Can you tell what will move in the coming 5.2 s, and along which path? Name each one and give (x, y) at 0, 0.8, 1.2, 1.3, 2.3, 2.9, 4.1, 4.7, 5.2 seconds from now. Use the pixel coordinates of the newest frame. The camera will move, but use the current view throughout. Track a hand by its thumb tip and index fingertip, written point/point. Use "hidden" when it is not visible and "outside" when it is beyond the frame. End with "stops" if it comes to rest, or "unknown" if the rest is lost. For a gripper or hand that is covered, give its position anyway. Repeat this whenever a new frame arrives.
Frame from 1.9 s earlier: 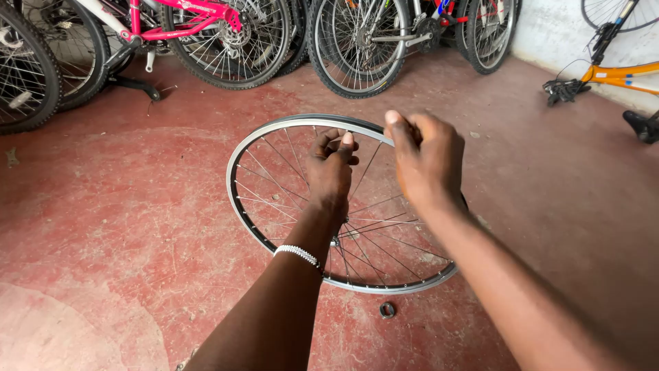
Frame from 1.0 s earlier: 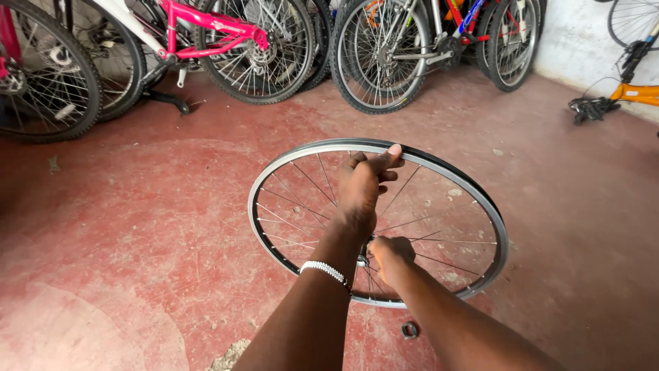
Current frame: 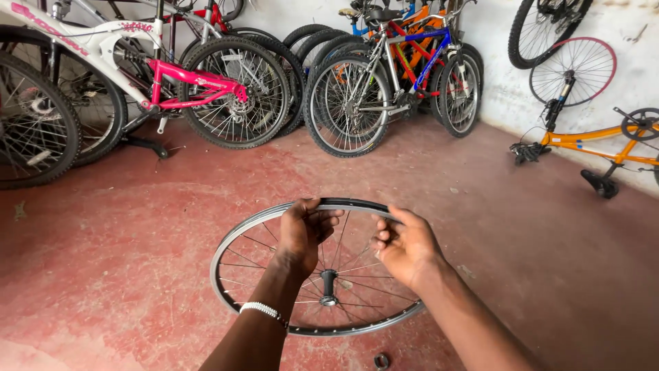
silver spoked bicycle wheel without tire: (329, 268) (325, 270) (327, 271) (329, 271) (339, 269) (347, 271) stops
left hand: (315, 199)/(323, 204) (334, 190)/(363, 221) (350, 192)/(354, 210) (351, 192)/(352, 209) (357, 193)/(363, 215) (368, 202)/(370, 205) (370, 200)/(367, 211) (374, 200)/(370, 211) (373, 197)/(368, 217)
right hand: (392, 204)/(377, 213) (373, 200)/(371, 214) (390, 242)/(385, 239) (395, 253)/(389, 245) (390, 206)/(391, 202) (387, 204)/(388, 205) (382, 199)/(383, 200) (385, 204)/(384, 202) (390, 207)/(392, 211)

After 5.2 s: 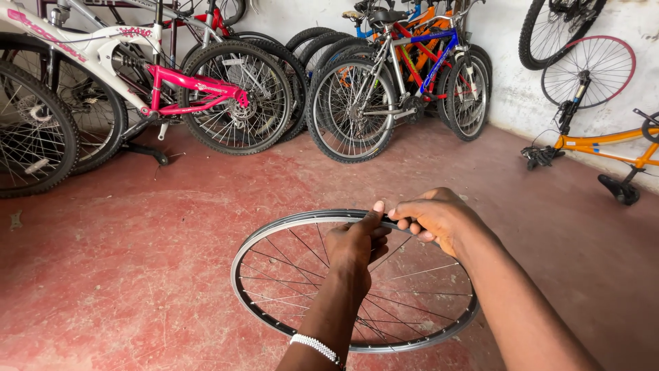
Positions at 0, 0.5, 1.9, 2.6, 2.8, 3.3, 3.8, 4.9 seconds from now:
left hand: (380, 205)/(374, 226) (386, 203)/(389, 230) (380, 205)/(386, 228) (365, 221)/(370, 218) (363, 221)/(367, 219) (365, 222)/(368, 221) (369, 225)/(372, 221) (362, 225)/(367, 221)
right hand: (397, 216)/(399, 220) (398, 219)/(409, 223) (401, 220)/(400, 215) (394, 224)/(383, 213) (393, 225)/(377, 212) (389, 227)/(374, 217) stops

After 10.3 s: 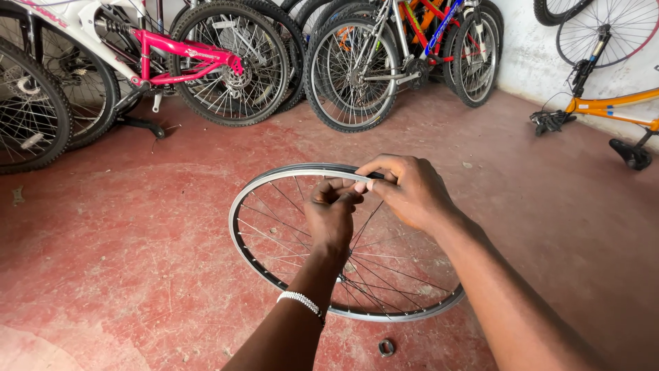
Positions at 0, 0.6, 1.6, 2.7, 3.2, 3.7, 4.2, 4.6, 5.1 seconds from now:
silver spoked bicycle wheel without tire: (349, 243) (348, 243) (347, 244) (347, 243) (349, 245) (343, 241) (336, 238) (330, 240) (323, 238)
left hand: (364, 186)/(355, 185) (363, 186)/(352, 184) (360, 185)/(351, 185) (363, 188)/(351, 185) (358, 184)/(355, 184) (345, 182)/(352, 181) (335, 160)/(345, 177) (324, 164)/(336, 176) (281, 160)/(294, 172)
right hand: (374, 188)/(359, 178) (372, 188)/(358, 178) (370, 190)/(358, 180) (371, 190)/(359, 179) (372, 191)/(360, 180) (368, 184)/(357, 170) (337, 257)/(343, 272) (354, 256)/(350, 269) (376, 188)/(374, 195)

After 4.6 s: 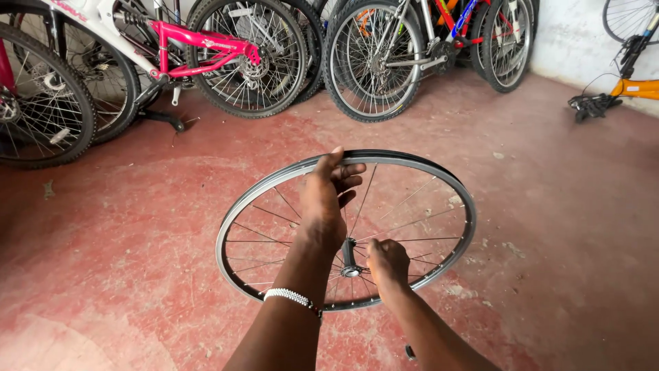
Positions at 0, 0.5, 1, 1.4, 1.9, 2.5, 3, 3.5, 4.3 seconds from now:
left hand: (338, 149)/(351, 163) (292, 146)/(306, 159) (300, 145)/(303, 190) (337, 135)/(367, 173) (362, 147)/(367, 163) (362, 143)/(361, 159) (369, 141)/(365, 156) (371, 139)/(369, 155) (369, 139)/(372, 156)
right hand: (371, 248)/(367, 260) (395, 175)/(392, 182) (404, 151)/(383, 165) (412, 152)/(390, 165) (405, 159)/(383, 179) (407, 211)/(401, 200) (412, 204)/(403, 195) (415, 174)/(398, 189) (398, 184)/(397, 187)

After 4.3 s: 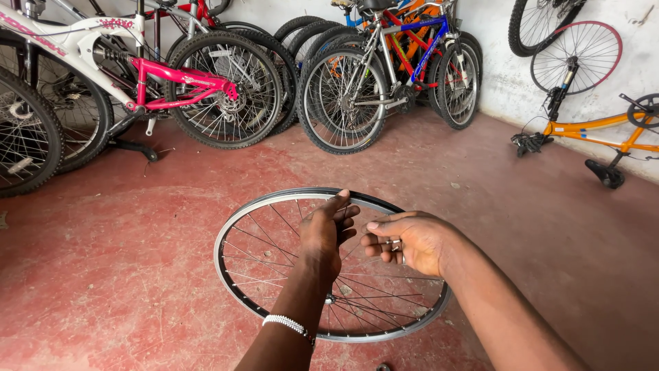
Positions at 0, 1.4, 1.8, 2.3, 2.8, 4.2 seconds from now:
left hand: (345, 190)/(347, 202) (371, 202)/(369, 206) (370, 201)/(369, 202) (364, 198)/(361, 199) (364, 198)/(362, 199) (367, 198)/(369, 217)
right hand: (370, 227)/(369, 229) (375, 192)/(380, 199) (375, 195)/(379, 203) (373, 198)/(373, 196) (374, 199)/(374, 197) (380, 205)/(388, 211)

